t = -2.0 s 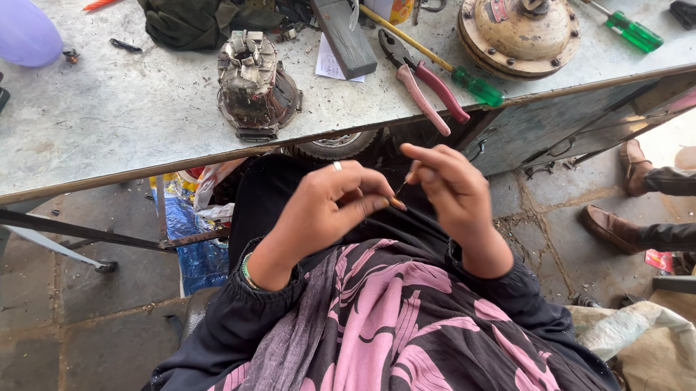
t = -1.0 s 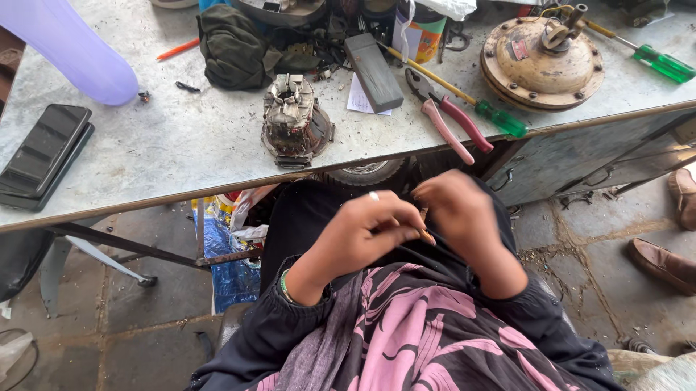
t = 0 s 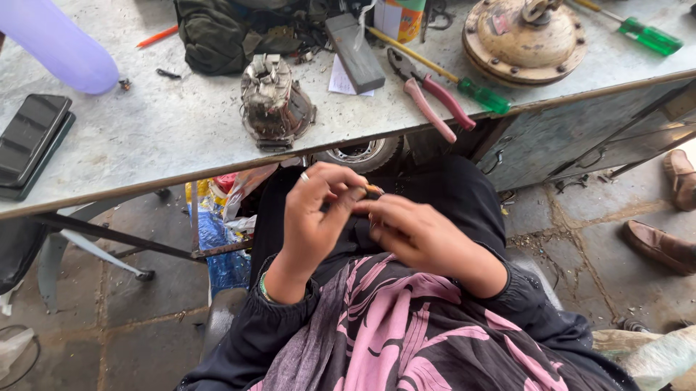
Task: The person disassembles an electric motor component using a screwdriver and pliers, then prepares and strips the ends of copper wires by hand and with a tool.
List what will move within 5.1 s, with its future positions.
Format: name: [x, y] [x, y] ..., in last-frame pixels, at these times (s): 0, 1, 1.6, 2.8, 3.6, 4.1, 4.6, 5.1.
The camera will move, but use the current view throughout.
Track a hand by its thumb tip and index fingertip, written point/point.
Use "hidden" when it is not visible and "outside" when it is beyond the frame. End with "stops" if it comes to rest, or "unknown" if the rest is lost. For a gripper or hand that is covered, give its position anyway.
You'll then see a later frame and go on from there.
small copper-wound metal core: [372, 190] [407, 217] [437, 220] [441, 227] [431, 206] [434, 213] [435, 208] [429, 199]
tangled copper wire bundle: [409, 183] [435, 197] hidden [472, 206] hidden hidden hidden [467, 208]
left hand: [365, 192]/[366, 185] [396, 220]/[401, 204] [424, 216]/[431, 203] [426, 220]/[433, 209] [424, 209]/[429, 198] [427, 213]/[434, 204] [428, 209]/[433, 197] [426, 201]/[430, 189]
right hand: [383, 229]/[366, 203] [432, 206]/[427, 204] [435, 224]/[428, 201] [462, 218]/[452, 216] [458, 242]/[443, 233] [458, 231]/[451, 238] [450, 237]/[430, 228] [447, 235]/[439, 203]

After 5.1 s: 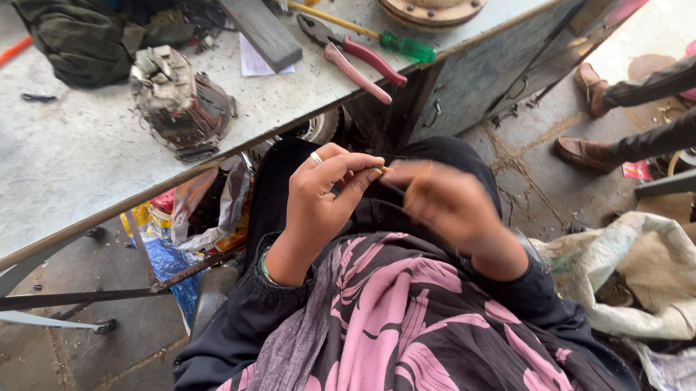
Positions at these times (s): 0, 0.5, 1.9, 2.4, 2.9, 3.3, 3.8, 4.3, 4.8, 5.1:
small copper-wound metal core: [381, 169] [386, 162] [406, 196] [410, 185] [410, 186] [396, 178] [398, 186] [394, 178] [403, 184] [353, 141]
tangled copper wire bundle: [422, 168] [412, 159] [478, 167] [450, 174] [424, 180] [418, 191] [417, 196] [423, 199] [439, 160] [456, 170]
left hand: [379, 173]/[380, 159] [377, 167]/[380, 155] [399, 196]/[401, 184] [395, 191]/[399, 179] [395, 191]/[396, 179] [388, 189]/[388, 173] [395, 200]/[402, 175] [381, 185]/[376, 170] [395, 188]/[399, 174] [352, 148]/[348, 142]
right hand: [409, 202]/[393, 170] [416, 181]/[401, 178] [450, 168]/[457, 165] [421, 182]/[410, 174] [418, 181]/[409, 173] [397, 207]/[402, 195] [401, 217]/[407, 207] [400, 212]/[408, 201] [439, 163]/[433, 160] [480, 171]/[453, 179]

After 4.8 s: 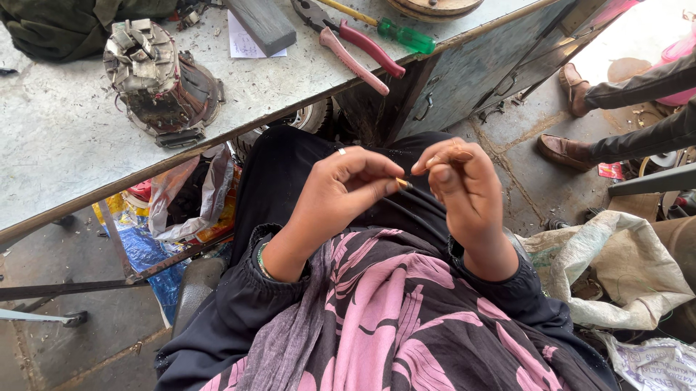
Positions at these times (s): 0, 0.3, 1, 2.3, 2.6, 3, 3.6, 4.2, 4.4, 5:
small copper-wound metal core: [402, 182] [354, 135] [383, 175] [341, 196] [318, 167] [302, 180] [331, 190] [363, 211] [376, 223] [347, 209]
tangled copper wire bundle: [440, 161] [457, 171] [439, 192] hidden [361, 145] [365, 146] [372, 148] [371, 183] [381, 173] [370, 162]
left hand: [393, 187]/[399, 173] [352, 143]/[349, 137] [386, 177]/[386, 151] [340, 198]/[336, 178] [316, 187]/[314, 176] [297, 189]/[292, 175] [313, 190]/[315, 172] [346, 210]/[349, 196] [359, 216]/[361, 203] [327, 207]/[325, 195]
right hand: [441, 163]/[435, 160] [483, 174]/[453, 181] [448, 159]/[451, 177] [373, 160]/[391, 163] [358, 151]/[340, 136] [333, 184]/[328, 184] [377, 165]/[367, 172] [372, 196]/[372, 180] [376, 191]/[374, 180] [369, 184]/[374, 173]

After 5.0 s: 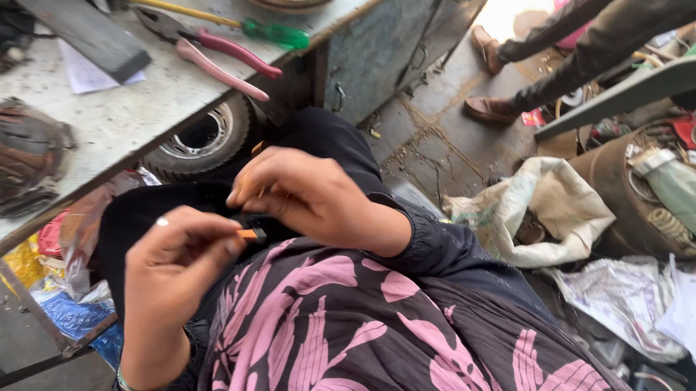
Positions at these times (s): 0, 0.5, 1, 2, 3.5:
small copper-wound metal core: [250, 235] [253, 252] [217, 260] [200, 244] [194, 229]
tangled copper wire bundle: [246, 187] [256, 173] [248, 187] [271, 211] [270, 240]
left hand: [227, 239]/[221, 227] [235, 257]/[230, 242] [201, 256]/[190, 250] [184, 257]/[182, 251] [177, 231]/[174, 226]
right hand: [252, 209]/[252, 198] [253, 195]/[248, 183] [249, 219]/[247, 212] [249, 248]/[251, 220] [254, 269]/[241, 242]

